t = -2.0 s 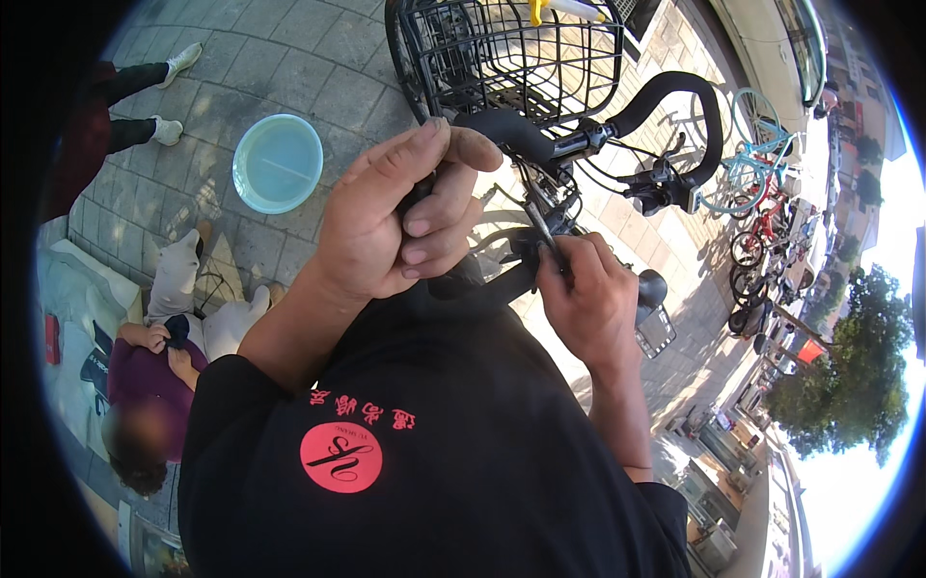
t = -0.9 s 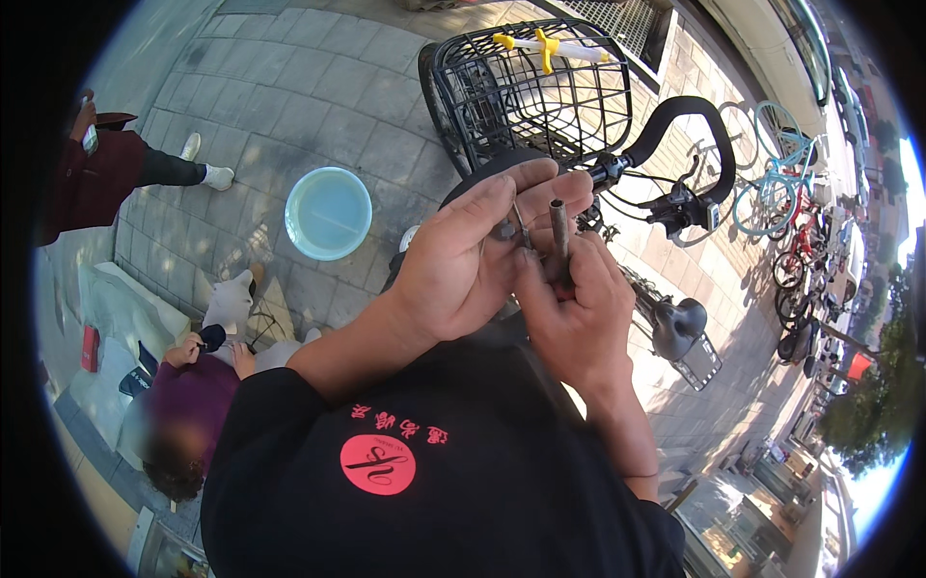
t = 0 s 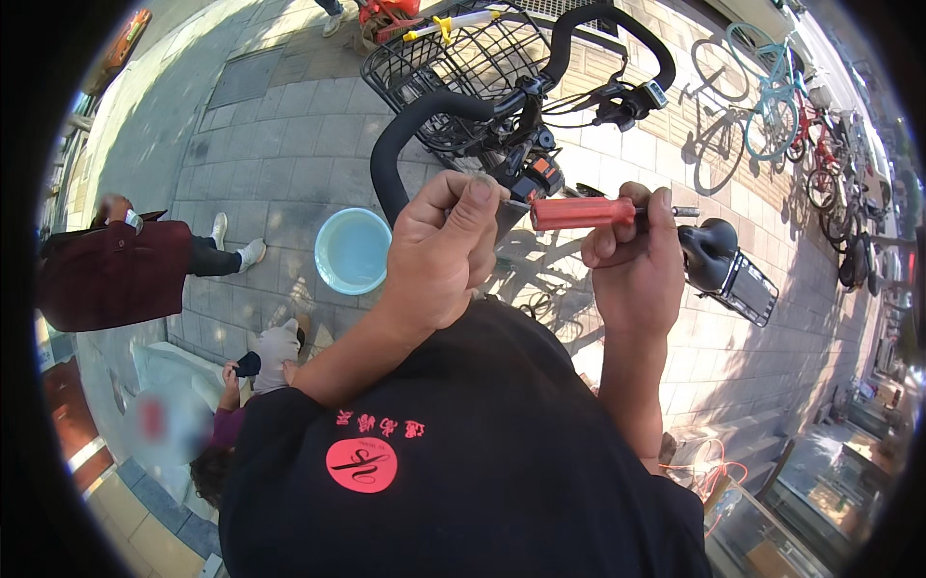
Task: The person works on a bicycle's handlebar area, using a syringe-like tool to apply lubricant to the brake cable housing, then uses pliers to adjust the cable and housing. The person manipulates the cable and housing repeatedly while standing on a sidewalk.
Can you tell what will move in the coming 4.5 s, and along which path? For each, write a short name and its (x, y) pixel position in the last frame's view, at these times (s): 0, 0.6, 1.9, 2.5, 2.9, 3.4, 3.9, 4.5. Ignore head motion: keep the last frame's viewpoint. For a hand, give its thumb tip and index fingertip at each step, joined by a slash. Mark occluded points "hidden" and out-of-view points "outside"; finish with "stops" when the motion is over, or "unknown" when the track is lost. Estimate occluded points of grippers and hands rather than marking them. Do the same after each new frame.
red-handled screwdriver: (600, 212) (547, 262) (490, 265) (493, 265) (486, 264) (477, 268) (468, 273) (513, 264)
small metal screwdriver bit: (515, 205) (534, 274) hidden hidden hidden hidden hidden hidden
left hand: (475, 184)/(498, 200) (512, 263)/(523, 268) (455, 242)/(458, 227) (460, 251)/(469, 223) (445, 251)/(456, 213) (448, 259)/(468, 228) (455, 262)/(475, 217) (457, 281)/(473, 250)
right hand: (667, 194)/(621, 188) (575, 251)/(563, 256) (542, 249)/(519, 254) (545, 247)/(520, 253) (539, 248)/(513, 253) (517, 247)/(500, 261) (496, 252)/(492, 270) (546, 249)/(531, 256)

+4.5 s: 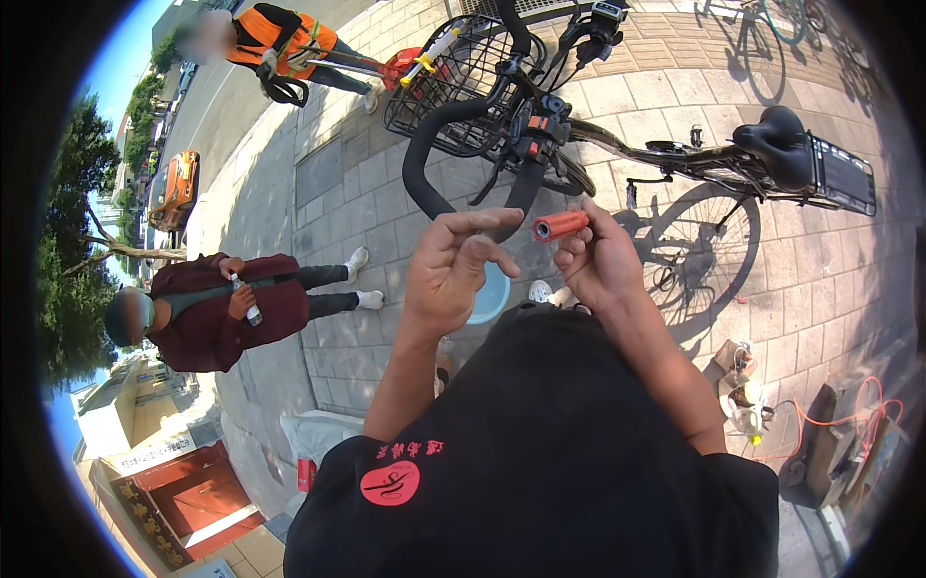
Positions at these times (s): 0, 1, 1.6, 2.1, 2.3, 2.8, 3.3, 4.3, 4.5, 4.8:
left hand: (476, 241)/(490, 214) (492, 232)/(506, 221) (502, 233)/(501, 221) (511, 249)/(500, 225) (509, 250)/(499, 229) (506, 256)/(493, 231) (504, 244)/(494, 232) (492, 222)/(500, 253) (499, 225)/(502, 257) (501, 228)/(503, 264)
right hand: (590, 198)/(576, 210) (597, 196)/(574, 205) (602, 195)/(574, 203) (604, 195)/(574, 205) (607, 196)/(573, 205) (602, 196)/(570, 208) (605, 194)/(570, 204) (574, 220)/(570, 195) stops

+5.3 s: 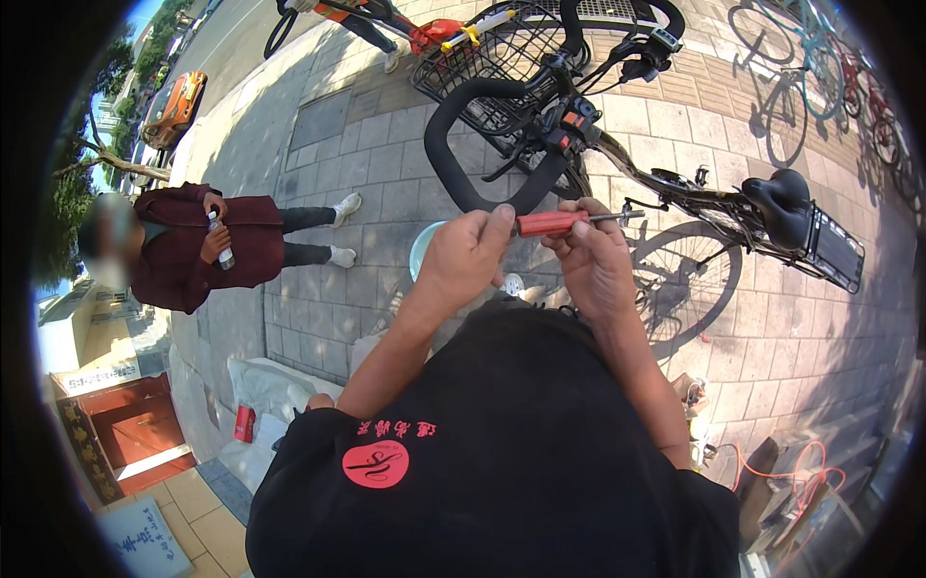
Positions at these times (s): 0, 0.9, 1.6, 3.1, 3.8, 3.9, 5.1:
red-handled screwdriver: (564, 223) (565, 217) (565, 217) (569, 237) (535, 235) (535, 235) (550, 242)
black screwdriver end cap: (515, 227) (526, 218) (527, 218) hidden (550, 238) (551, 238) (582, 242)
left hand: (510, 208)/(504, 247) (530, 230)/(521, 207) (521, 232)/(522, 206) (573, 261)/(573, 223) (540, 256)/(547, 213) (542, 257)/(549, 213) (557, 262)/(565, 220)
right hand: (582, 224)/(580, 200) (587, 215)/(580, 202) (589, 209)/(575, 210) (588, 244)/(590, 222) (564, 258)/(547, 215) (567, 257)/(548, 217) (589, 254)/(577, 223)

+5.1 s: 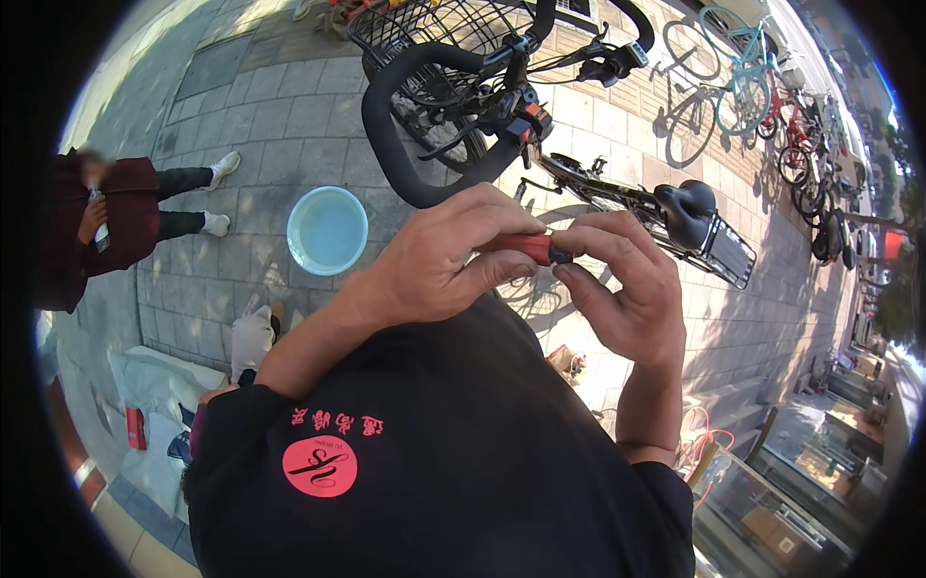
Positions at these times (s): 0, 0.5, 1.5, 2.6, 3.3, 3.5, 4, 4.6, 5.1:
red-handled screwdriver: (521, 247) (524, 250) (576, 245) (521, 32) (535, 40) (538, 36) (519, 43) (514, 54) (511, 47)
black screwdriver end cap: (560, 253) (559, 252) (623, 242) outside outside outside (522, 30) (514, 45) (513, 40)
left hand: (522, 267)/(537, 224) (523, 268)/(535, 228) (566, 277)/(572, 221) (498, 124)/(491, 114) (500, 128)/(493, 119) (502, 127)/(494, 118) (501, 129)/(499, 116) (499, 136)/(492, 126) (501, 133)/(499, 125)
right hand: (561, 264)/(562, 235) (549, 262)/(558, 239) (580, 253)/(587, 212) outside/(483, 4) outside/(515, 11) outside/(535, 9) (471, 35)/(497, 29) (475, 53)/(483, 49) (470, 51)/(480, 62)

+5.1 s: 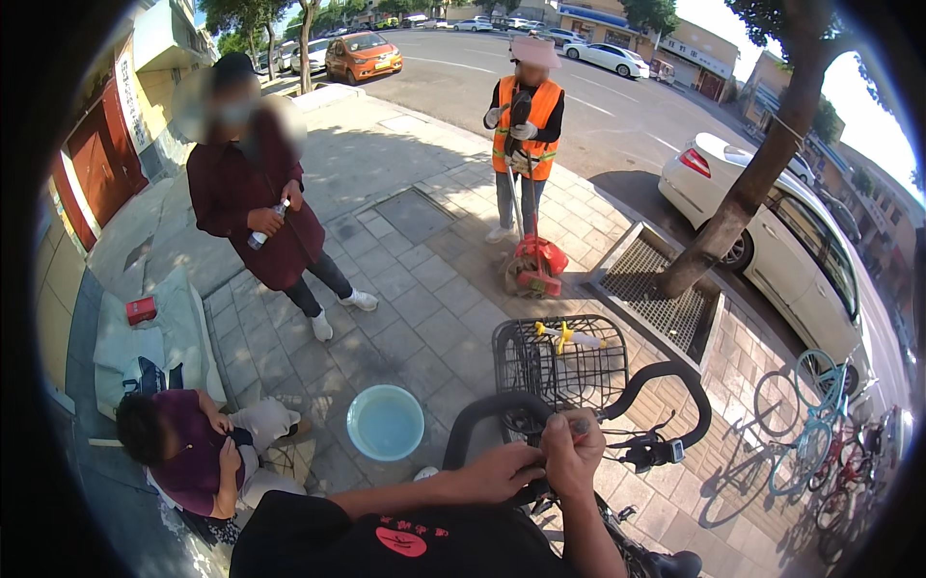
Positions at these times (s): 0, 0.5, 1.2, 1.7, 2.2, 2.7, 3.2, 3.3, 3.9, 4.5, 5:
red-handled screwdriver: (576, 429) (571, 433) (569, 436) (575, 439) (567, 436) (560, 444) (560, 440) (562, 441) (560, 441) (571, 434) (571, 440)
left hand: (540, 474)/(544, 466) (541, 472)/(544, 465) (537, 474)/(541, 465) (543, 475)/(548, 470) (474, 435)/(491, 414) (468, 444)/(495, 429) (474, 446)/(493, 436) (473, 446)/(492, 437) (473, 448)/(490, 440) (476, 441)/(492, 431) (480, 445)/(497, 436)
right hand: (548, 420)/(550, 428) (546, 421)/(547, 433) (539, 429)/(543, 439) (559, 412)/(558, 427) (576, 401)/(575, 425) (590, 412)/(583, 444) (578, 420)/(583, 443) (580, 419)/(582, 447) (576, 421)/(582, 447) (557, 426)/(583, 414) (542, 446)/(578, 428)

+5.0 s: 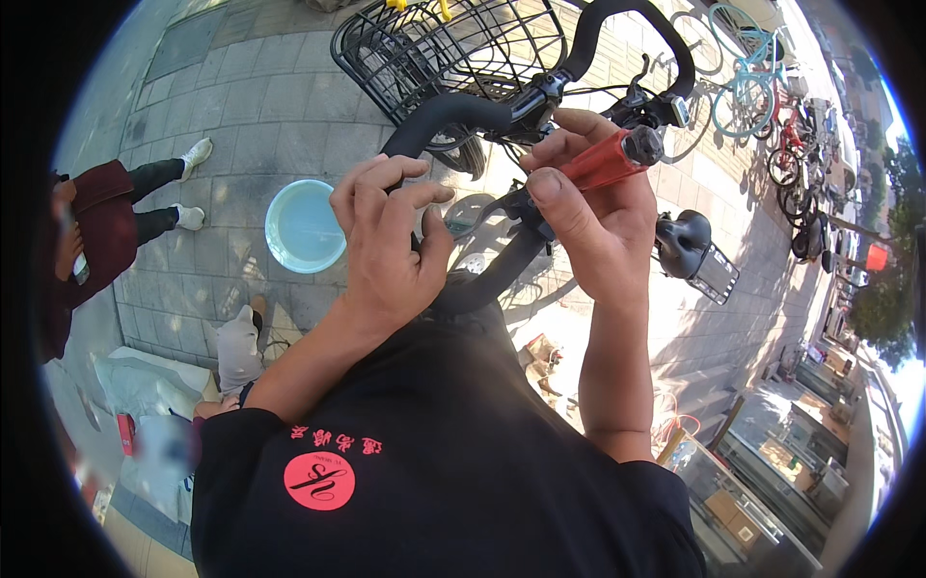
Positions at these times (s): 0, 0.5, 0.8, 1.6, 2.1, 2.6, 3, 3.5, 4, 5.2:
red-handled screwdriver: (596, 165) (586, 165) (586, 165) (586, 165) (586, 165) (586, 165) (586, 165) (586, 165) (586, 165) (588, 182)
black screwdriver end cap: (642, 144) (646, 141) (646, 141) (646, 141) (646, 141) (646, 141) (646, 141) (646, 141) (646, 141) (638, 164)
green-handled pliers: hidden (459, 230) (459, 230) (459, 230) (449, 226) (441, 237) (443, 273) (389, 269) (249, 259) (445, 117)
left hand: (425, 215)/(441, 190) (450, 260)/(466, 248) (515, 340)/(533, 334) (421, 306)/(420, 297) (404, 312)/(399, 300) (411, 315)/(411, 304) (418, 319)/(414, 312) (446, 349)/(451, 338) (276, 261)/(268, 225) (453, 157)/(472, 108)
right hand: (538, 185)/(567, 123) (603, 322)/(608, 305) (550, 372)/(547, 368) (456, 296)/(458, 295) (448, 239)/(448, 238) (429, 256)/(432, 252) (428, 286)/(425, 290) (451, 391)/(451, 388) (507, 345)/(502, 337) (530, 208)/(542, 202)

